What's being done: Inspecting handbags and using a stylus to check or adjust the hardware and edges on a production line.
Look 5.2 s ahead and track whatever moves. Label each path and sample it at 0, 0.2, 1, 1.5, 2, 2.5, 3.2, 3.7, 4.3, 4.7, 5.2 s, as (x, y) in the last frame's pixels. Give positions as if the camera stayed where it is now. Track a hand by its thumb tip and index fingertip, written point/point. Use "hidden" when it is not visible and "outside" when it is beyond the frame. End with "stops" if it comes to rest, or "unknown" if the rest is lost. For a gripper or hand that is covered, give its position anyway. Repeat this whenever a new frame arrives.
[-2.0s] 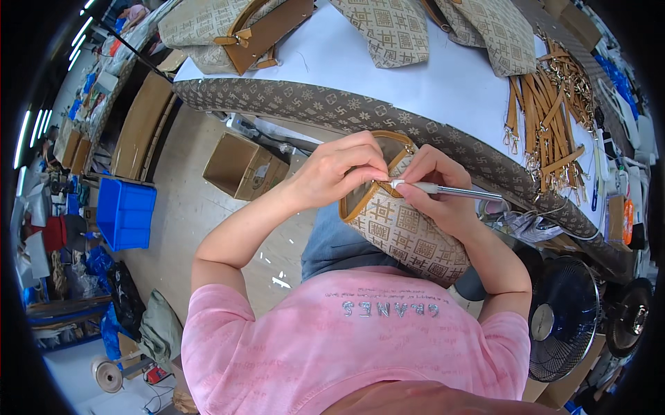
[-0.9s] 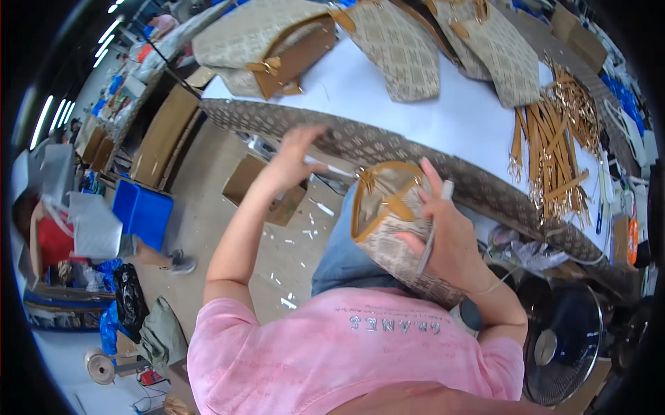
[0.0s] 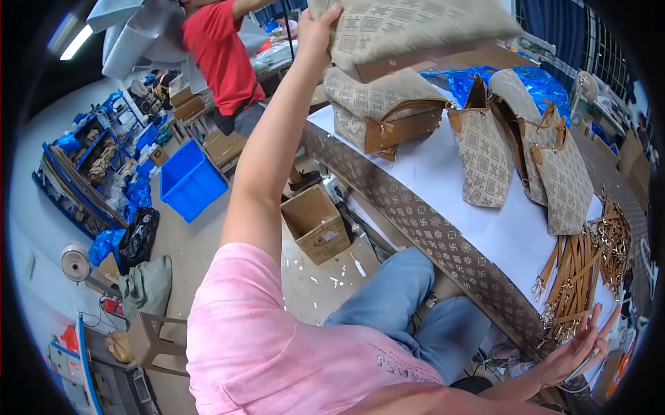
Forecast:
silver corded stylus: (590, 353) (587, 358) (575, 380) (567, 396) (567, 393) (563, 403) (566, 408) (586, 401) (571, 361) (572, 381) outside
beige patterned handbag with tan trim: (410, 31) (388, 77) (392, 84) stops
beige patterned handbag with tan trim: (481, 150) (481, 150) (481, 150) (485, 158) (481, 166) (487, 174) (487, 174) (487, 174) (480, 174) (468, 242) (628, 181)
beige patterned handbag with tan trim: (564, 178) (564, 178) (564, 178) (564, 178) (564, 178) (564, 178) (593, 174) (453, 345) (466, 326) stops
left hand: (339, 11)/(338, 11) (347, 62)/(320, 44) (428, 63)/(423, 63) (478, 134)/(466, 113) (488, 115)/(468, 103) (558, 170)/(556, 144) (581, 95)/(580, 92) (458, 286)/(460, 281) (454, 139)/(442, 140) (504, 159)/(506, 141) (609, 107)/(611, 102)
right hand: (599, 332)/(593, 337) (595, 335)/(592, 337) (592, 351)/(592, 355) (590, 365)/(590, 372) (590, 364)/(590, 371) (586, 376)/(585, 384) (591, 381)/(588, 389) unknown

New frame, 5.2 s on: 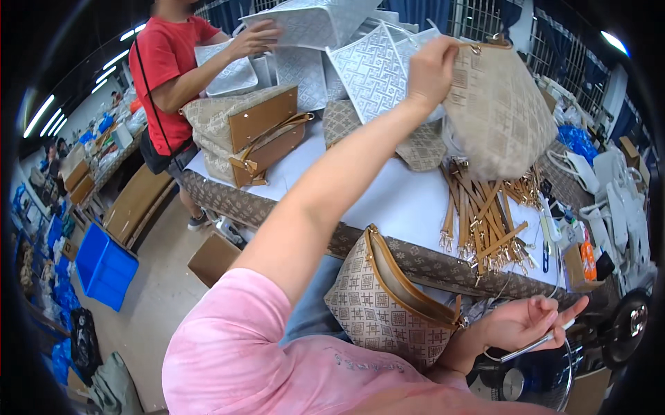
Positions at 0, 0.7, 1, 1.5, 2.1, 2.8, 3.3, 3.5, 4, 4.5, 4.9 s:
silver corded stylus: (530, 345) (527, 315) (529, 310) (531, 306) (527, 303) (529, 307) (527, 303) (530, 301) (530, 296) (499, 251) (392, 223)
beige patterned handbag with tan trim: (497, 109) (472, 146) stops
beige patterned handbag with tan trim: (390, 301) (390, 301) (390, 301) (390, 301) (390, 301) (390, 301) (390, 301) (390, 301) (392, 305) (369, 305) (359, 303)
beige patterned handbag with tan trim: (343, 122) (350, 128) (354, 141) (372, 174) (372, 174) (372, 174) (351, 170) (340, 159) (345, 185) stops
silver patterned tote bag: (312, 23) (312, 23) (312, 23) (281, 48) (312, 20) (535, 148) stops
left hand: (455, 55)/(456, 49) (340, 151)/(341, 138) (365, 169)/(366, 164) (332, 39)/(315, 15) (311, 27)/(310, 20) (454, 140)/(458, 127) (382, 227)/(397, 210) (380, 168)/(382, 157) (397, 275)/(395, 261) (335, 279)/(327, 260) (306, 271)/(315, 251)
right hand: (556, 312)/(556, 321) (544, 279)/(547, 285) (542, 275)/(547, 281) (541, 274)/(548, 278) (533, 273)/(543, 274) (537, 276)/(545, 279) (535, 268)/(545, 270) (540, 265)/(545, 270) (537, 257)/(541, 265) (499, 217)/(497, 214) (433, 216)/(389, 225)

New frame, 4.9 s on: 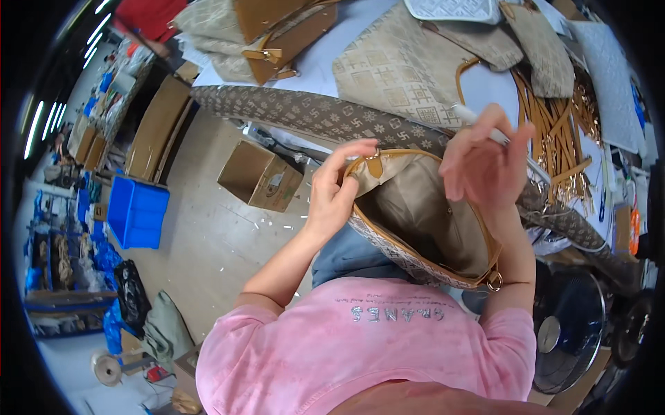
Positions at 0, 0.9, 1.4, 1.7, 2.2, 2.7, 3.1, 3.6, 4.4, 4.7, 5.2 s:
silver corded stylus: (488, 129) (467, 142) (470, 143) (468, 149) (456, 158) (454, 158) (454, 158) (459, 203) (445, 242) (434, 241) (462, 220)
beige patterned handbag with tan trim: (421, 220) (429, 217) (429, 217) (429, 218) (426, 220) (426, 220) (427, 220) (367, 174) stops
left hand: (357, 180)/(369, 153) (393, 169)/(394, 146) (398, 171)/(398, 152) (398, 168)/(398, 162) (394, 176)/(400, 167) (396, 176)/(401, 167) (396, 176)/(401, 167) (314, 100)/(314, 92) (367, 237)/(380, 219) (383, 247)/(379, 225) (382, 235)/(378, 228)
right hand: (541, 133)/(486, 131) (447, 139)/(442, 143) (447, 139)/(444, 143) (435, 145)/(439, 149) (417, 157)/(427, 156) (414, 159)/(424, 156) (416, 157)/(425, 156) (441, 248)/(430, 194) (405, 244)/(421, 235) (400, 244)/(411, 238) (487, 203)/(417, 231)

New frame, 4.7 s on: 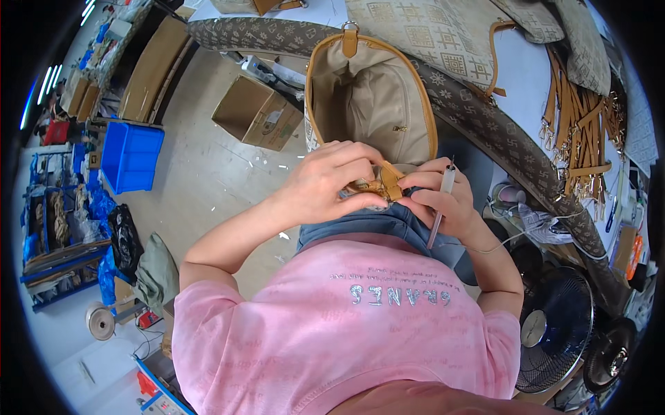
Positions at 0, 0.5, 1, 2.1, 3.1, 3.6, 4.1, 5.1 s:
silver corded stylus: (442, 205) (482, 191) (465, 173) (458, 182) (462, 173) (457, 177) (458, 178) (566, 187)
beige patterned handbag with tan trim: (369, 114) (370, 114) (369, 112) (372, 111) (372, 111) (372, 111) (373, 112) (467, 185)
left hand: (382, 203)/(381, 177) (383, 188)/(380, 180) (387, 189)/(382, 182) (384, 188)/(380, 181) (384, 190)/(381, 181) (385, 185)/(380, 180) (386, 184)/(382, 179) (454, 157)/(464, 128)
right hand: (402, 201)/(416, 197) (514, 179)/(426, 192) (414, 188)/(421, 183) (410, 190)/(418, 185) (413, 185)/(425, 179) (410, 189)/(418, 184) (410, 189)/(419, 184) (557, 171)/(551, 166)

